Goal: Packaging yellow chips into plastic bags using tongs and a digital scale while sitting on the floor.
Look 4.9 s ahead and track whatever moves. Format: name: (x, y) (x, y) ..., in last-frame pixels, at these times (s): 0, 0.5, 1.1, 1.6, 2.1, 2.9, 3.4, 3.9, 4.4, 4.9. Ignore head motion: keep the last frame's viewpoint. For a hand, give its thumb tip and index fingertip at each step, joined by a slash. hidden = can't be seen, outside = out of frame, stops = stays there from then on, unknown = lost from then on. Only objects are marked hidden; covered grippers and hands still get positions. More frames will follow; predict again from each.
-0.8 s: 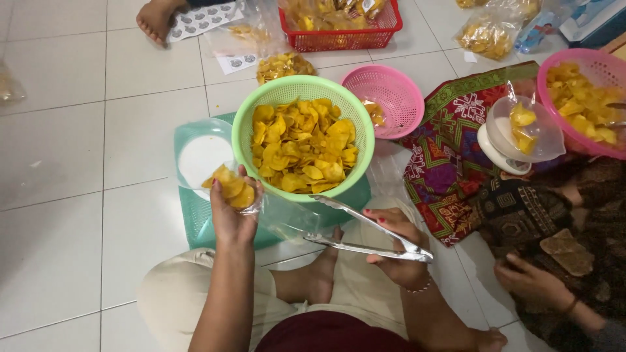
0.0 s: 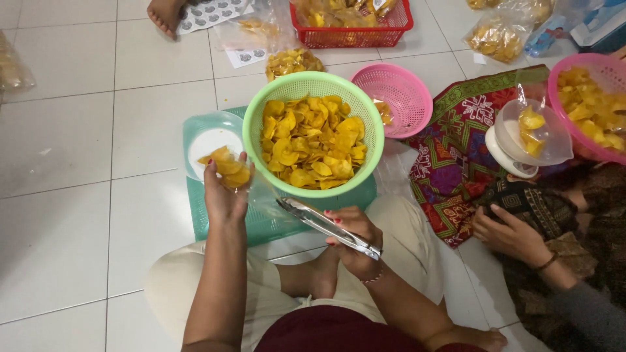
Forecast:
metal tongs: (331, 228) (288, 210) (366, 195) (342, 113) (346, 118) (333, 134) (373, 132) (303, 216) (272, 225) (264, 204)
clear plastic bag with yellow chips: (238, 178) (228, 169) (228, 169) (228, 169) (228, 169) (228, 169) (228, 169) (223, 172) stops
single yellow chip: hidden hidden hidden hidden hidden hidden hidden (240, 201) (230, 194) (217, 179)
left hand: (211, 163)/(219, 156) (208, 162)/(183, 153) (214, 227)/(201, 213) (248, 226)/(251, 218) (250, 226)/(256, 220) (252, 226)/(258, 222) (250, 226)/(256, 221) (253, 225)/(248, 222) (252, 214)/(258, 217) (261, 213)/(265, 216)
right hand: (327, 240)/(333, 225) (281, 219)/(290, 205) (363, 203)/(376, 191) (333, 116)/(343, 109) (338, 119)/(344, 111) (334, 138)/(326, 131) (368, 134)/(379, 129) (299, 227)/(310, 209) (264, 234)/(276, 223) (261, 210)/(271, 199)

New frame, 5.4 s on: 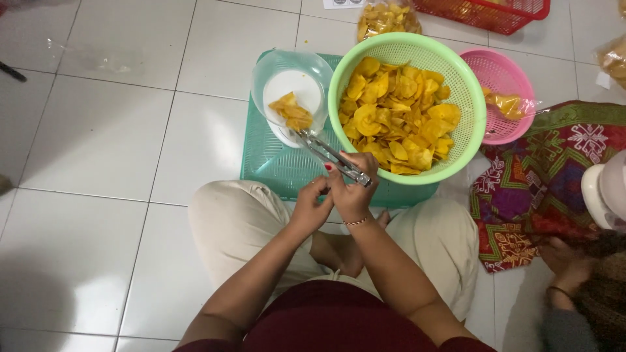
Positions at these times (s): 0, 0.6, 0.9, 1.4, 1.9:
metal tongs: (333, 157) (342, 157) (333, 158) (329, 159) (339, 173)
left hand: (335, 189)/(332, 195) (337, 187)/(338, 186) (334, 182)/(325, 189) (328, 187)/(325, 189) (324, 180)/(324, 184)
right hand: (326, 162)/(340, 156) (332, 162)/(348, 155) (320, 165)/(337, 155) (319, 164)/(334, 156) (331, 179)/(344, 169)

